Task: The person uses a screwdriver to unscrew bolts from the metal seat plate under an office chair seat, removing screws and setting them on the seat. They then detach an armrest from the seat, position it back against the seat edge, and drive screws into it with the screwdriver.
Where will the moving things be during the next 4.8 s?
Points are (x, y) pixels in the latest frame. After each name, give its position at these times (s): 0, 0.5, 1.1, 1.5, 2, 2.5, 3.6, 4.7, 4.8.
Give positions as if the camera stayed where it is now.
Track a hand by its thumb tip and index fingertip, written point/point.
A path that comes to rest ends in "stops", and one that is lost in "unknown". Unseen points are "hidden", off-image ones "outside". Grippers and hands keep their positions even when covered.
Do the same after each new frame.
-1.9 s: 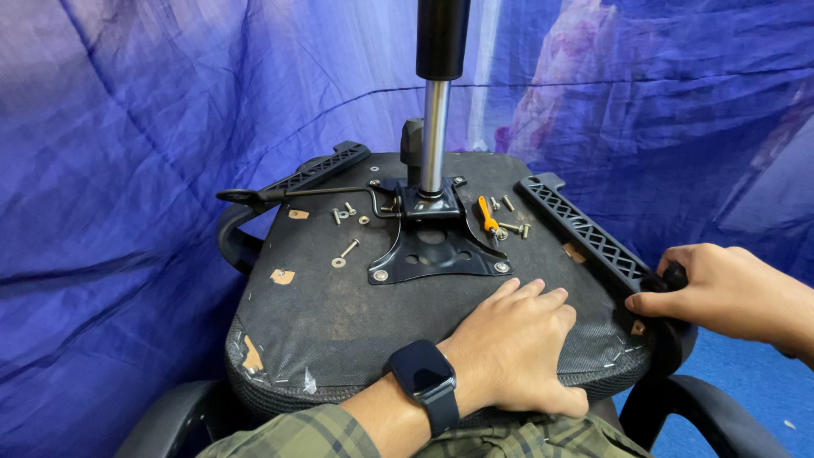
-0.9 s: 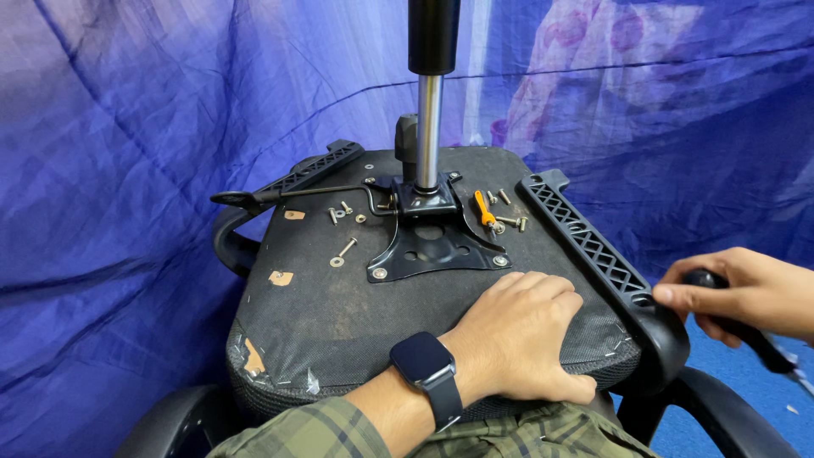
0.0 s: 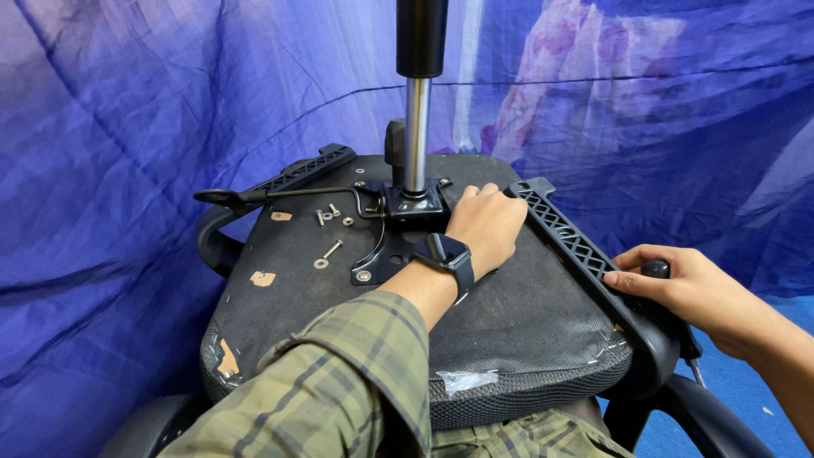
black plastic lattice armrest: (590, 258) (588, 259) (560, 230) (559, 228) (561, 230) (590, 262) stops
black-handled screwdriver: (686, 340) (683, 337) (685, 332) (692, 337) (694, 341) (699, 344) (707, 346) stops
left hand: (503, 226)/(507, 230) (521, 219)/(535, 210) (633, 288)/(621, 275) (638, 293)/(632, 281) (611, 316)/(614, 280) (564, 406)/(597, 321) (595, 390)/(590, 313) (616, 386)/(591, 308) (615, 385)/(591, 307)
right hand: (604, 275)/(609, 281) (623, 277)/(610, 278) (642, 269)/(626, 274) (643, 265)/(640, 287) (637, 286)/(635, 299) (637, 280)/(640, 299) (639, 297)/(646, 293) (640, 300)/(648, 296) (644, 294)/(640, 289)

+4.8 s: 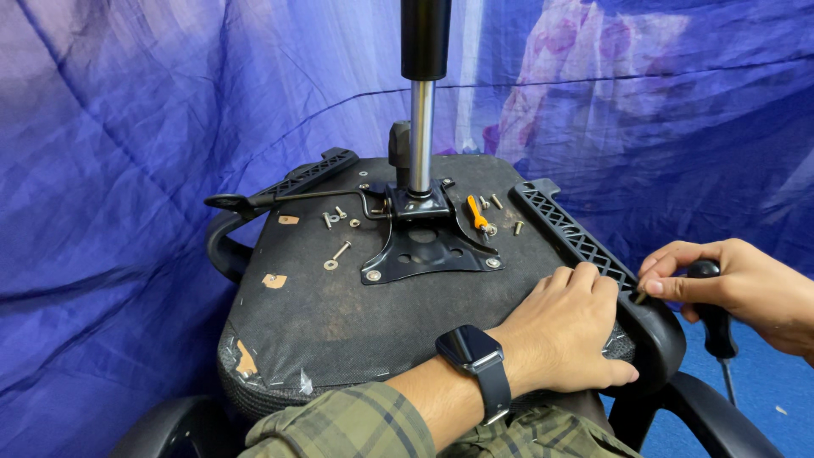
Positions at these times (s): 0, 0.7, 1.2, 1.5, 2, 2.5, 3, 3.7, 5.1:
black plastic lattice armrest: (596, 254) (602, 251) (602, 251) (599, 252) (592, 255) (587, 246) (584, 239) (587, 243) (575, 227)
black-handled screwdriver: (719, 336) (716, 339) (710, 340) (712, 341) (713, 339) (720, 339) (734, 328) (729, 342) (736, 345)
left hand: (626, 379)/(600, 301) (619, 341)/(616, 299) (619, 341)/(620, 310) (615, 338)/(626, 326) (606, 399)/(604, 316) (607, 369)/(615, 298) (609, 362)/(621, 291) (613, 369)/(616, 298) (604, 291)/(654, 271)

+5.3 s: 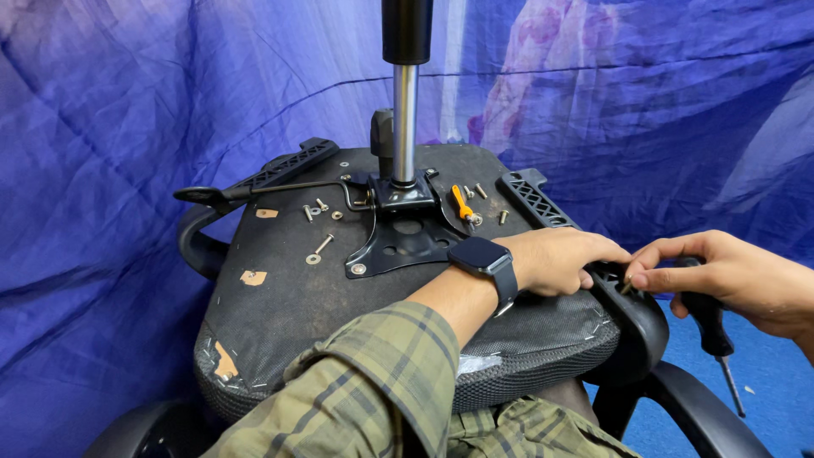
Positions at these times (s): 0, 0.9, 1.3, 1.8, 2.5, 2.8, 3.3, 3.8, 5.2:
black plastic lattice armrest: (556, 221) (559, 220) (555, 222) (559, 229) (557, 227) (556, 228) (554, 233) (556, 237) (554, 241)
black-handled screwdriver: (714, 336) (711, 325) (707, 330) (717, 324) (710, 329) (698, 319) (725, 211) (701, 180) (700, 193)
left hand: (587, 282)/(637, 262) (595, 278)/(637, 254) (588, 292)/(627, 255) (610, 305)/(622, 274) (627, 302)/(622, 282) (629, 297)/(620, 284) (622, 299)/(617, 290) stops
right hand: (639, 282)/(640, 283) (640, 287)/(647, 280) (639, 293)/(635, 286) (633, 292)/(635, 286) (625, 284)/(645, 287) (635, 273)/(648, 273) (755, 146)/(757, 110) (742, 132)/(734, 69) (732, 146)/(744, 86)

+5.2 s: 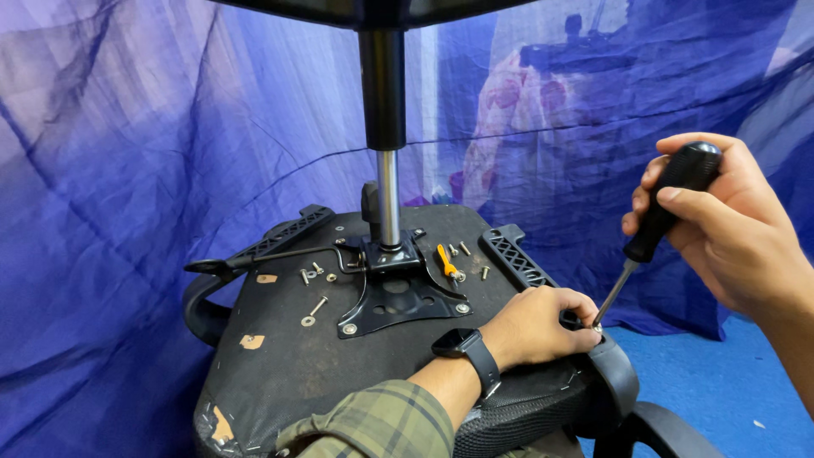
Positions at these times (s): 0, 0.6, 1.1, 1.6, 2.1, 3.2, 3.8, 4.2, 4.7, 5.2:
black-handled screwdriver: (647, 238) (649, 240) (647, 240) (645, 238) (642, 238) (628, 244) (619, 245) (615, 244) (603, 246) (604, 247)
right hand: (666, 197)/(667, 146) (666, 198)/(672, 149) (655, 203)/(674, 150) (642, 196)/(659, 142) (673, 159)/(648, 141) (643, 156)/(626, 185) (649, 147)/(608, 177) (627, 175)/(623, 182) (617, 174)/(596, 183) (629, 174)/(575, 190)

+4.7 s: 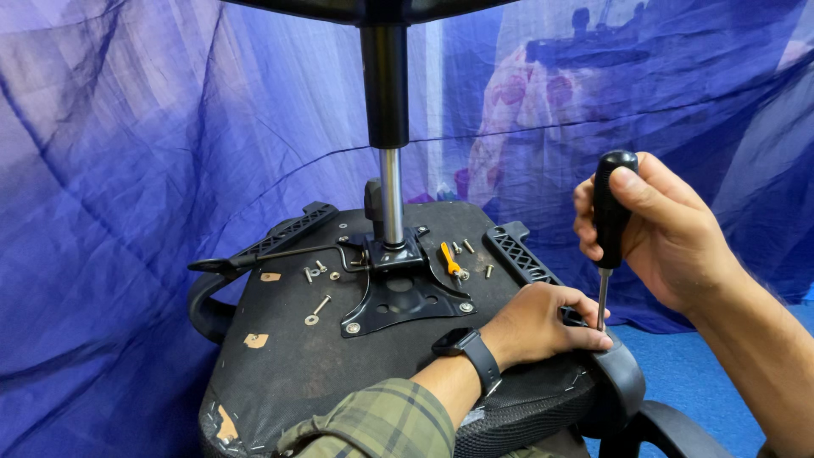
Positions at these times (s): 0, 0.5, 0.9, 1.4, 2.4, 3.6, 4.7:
black-handled screwdriver: (609, 243) (610, 244) (621, 243) (621, 245) (630, 245) stops
right hand: (625, 170)/(603, 180) (637, 170)/(582, 186) (613, 183)/(617, 188) (615, 190)/(618, 186) (655, 175)/(634, 184) (650, 157)/(620, 184) (656, 154)/(639, 174)

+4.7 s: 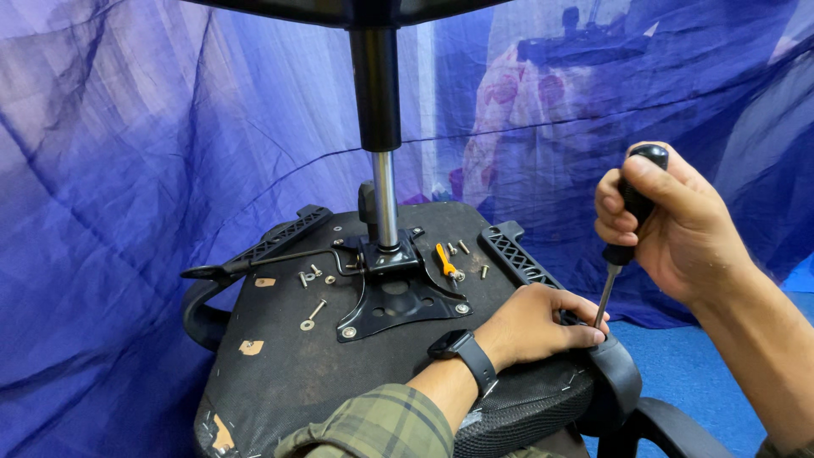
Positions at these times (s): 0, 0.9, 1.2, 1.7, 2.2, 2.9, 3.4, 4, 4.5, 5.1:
right hand: (645, 151)/(629, 171) (653, 164)/(632, 176) (657, 138)/(591, 168) (658, 135)/(594, 158) (661, 135)/(596, 156) (639, 142)/(595, 160) (651, 139)/(599, 161) (659, 133)/(589, 160) (626, 147)/(612, 157) (637, 143)/(619, 161)

